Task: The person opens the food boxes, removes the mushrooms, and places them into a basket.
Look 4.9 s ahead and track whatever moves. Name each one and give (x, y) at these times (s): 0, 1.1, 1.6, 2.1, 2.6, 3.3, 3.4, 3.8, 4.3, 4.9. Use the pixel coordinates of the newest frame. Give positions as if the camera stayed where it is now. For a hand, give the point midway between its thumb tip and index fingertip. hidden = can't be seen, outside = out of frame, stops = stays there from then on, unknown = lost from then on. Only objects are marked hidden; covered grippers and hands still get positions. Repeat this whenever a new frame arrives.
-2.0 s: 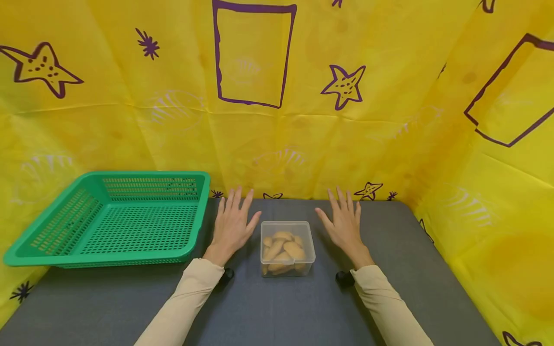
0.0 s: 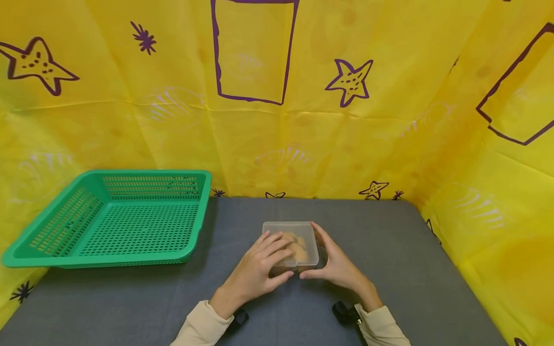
left hand: (290, 263) (290, 268) (291, 269) (291, 265) (291, 266) (291, 266) (291, 266) (292, 266) (291, 265) (282, 251)

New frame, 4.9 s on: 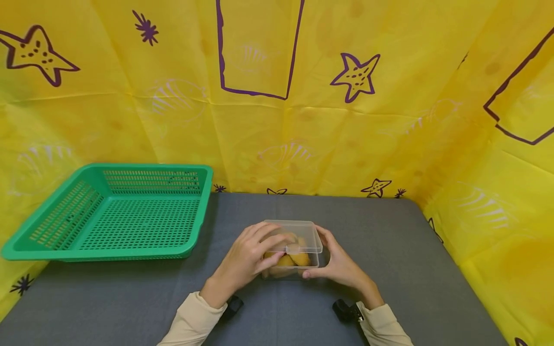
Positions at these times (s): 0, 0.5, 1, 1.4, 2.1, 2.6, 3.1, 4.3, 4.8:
tan mushroom with flat cap: hidden (280, 247) (280, 247) (280, 247) (280, 247) (281, 244) (283, 242) (267, 225) (253, 222)
left hand: (283, 249) (277, 240) (259, 223) (266, 231) (279, 243) (282, 245) (284, 243) (266, 225) (250, 222)

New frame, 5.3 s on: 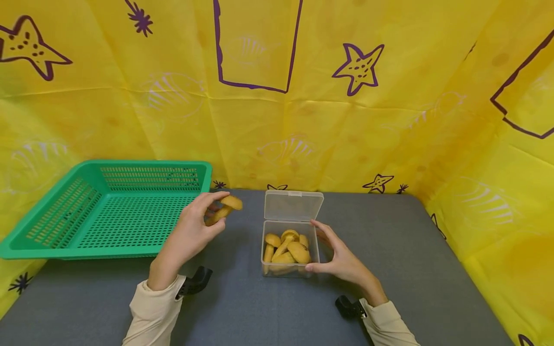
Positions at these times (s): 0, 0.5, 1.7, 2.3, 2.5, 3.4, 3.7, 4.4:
tan mushroom with flat cap: (226, 209) (210, 206) (183, 209) (180, 221) (178, 229) hidden hidden (156, 223)
left hand: (222, 208) (206, 206) (177, 209) (177, 222) (179, 227) (185, 219) (192, 216) (233, 227)

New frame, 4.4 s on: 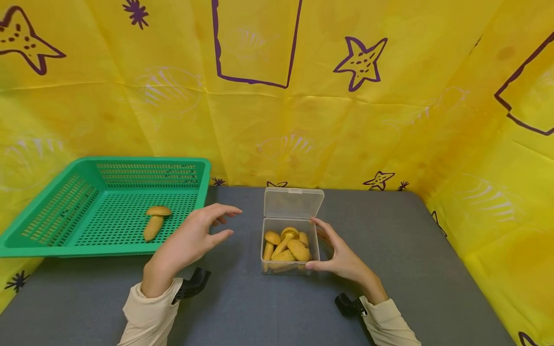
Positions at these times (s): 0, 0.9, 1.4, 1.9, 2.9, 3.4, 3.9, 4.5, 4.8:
tan mushroom with large round cap: (293, 252) (293, 252) (293, 252) (295, 250) (298, 247) (281, 230) (257, 226) (221, 217) (204, 210)
left hand: (233, 225) (275, 240) (286, 245) (295, 249) (300, 246) (282, 228) (258, 223) (220, 213) (202, 207)

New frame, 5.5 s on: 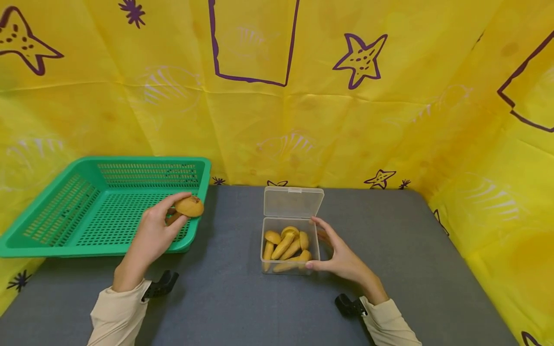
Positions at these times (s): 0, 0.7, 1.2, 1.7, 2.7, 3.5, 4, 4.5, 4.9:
tan mushroom with large round cap: (184, 210) (173, 211) (174, 215) (175, 218) (179, 230) stops
left hand: (184, 206) (171, 209) (173, 213) (175, 215) (179, 219) (184, 214) (195, 214) (214, 220) (235, 228)

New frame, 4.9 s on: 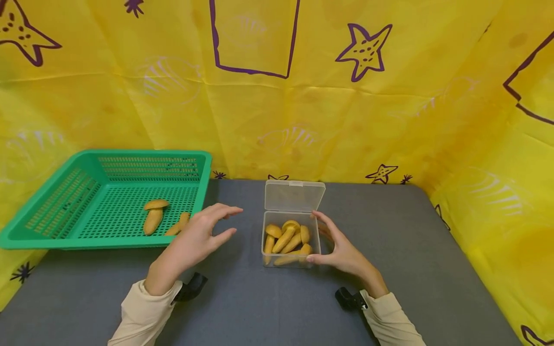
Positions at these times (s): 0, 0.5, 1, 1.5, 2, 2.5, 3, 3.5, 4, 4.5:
slender tan mushroom with small cap: (286, 236) (286, 236) (286, 236) (286, 236) (288, 233) (290, 234) (291, 232) (292, 230) (292, 227) (295, 235)
left hand: (236, 223) (262, 231) (280, 230) (284, 229) (292, 231) (289, 232) (286, 234) (293, 232) (292, 228) (296, 237)

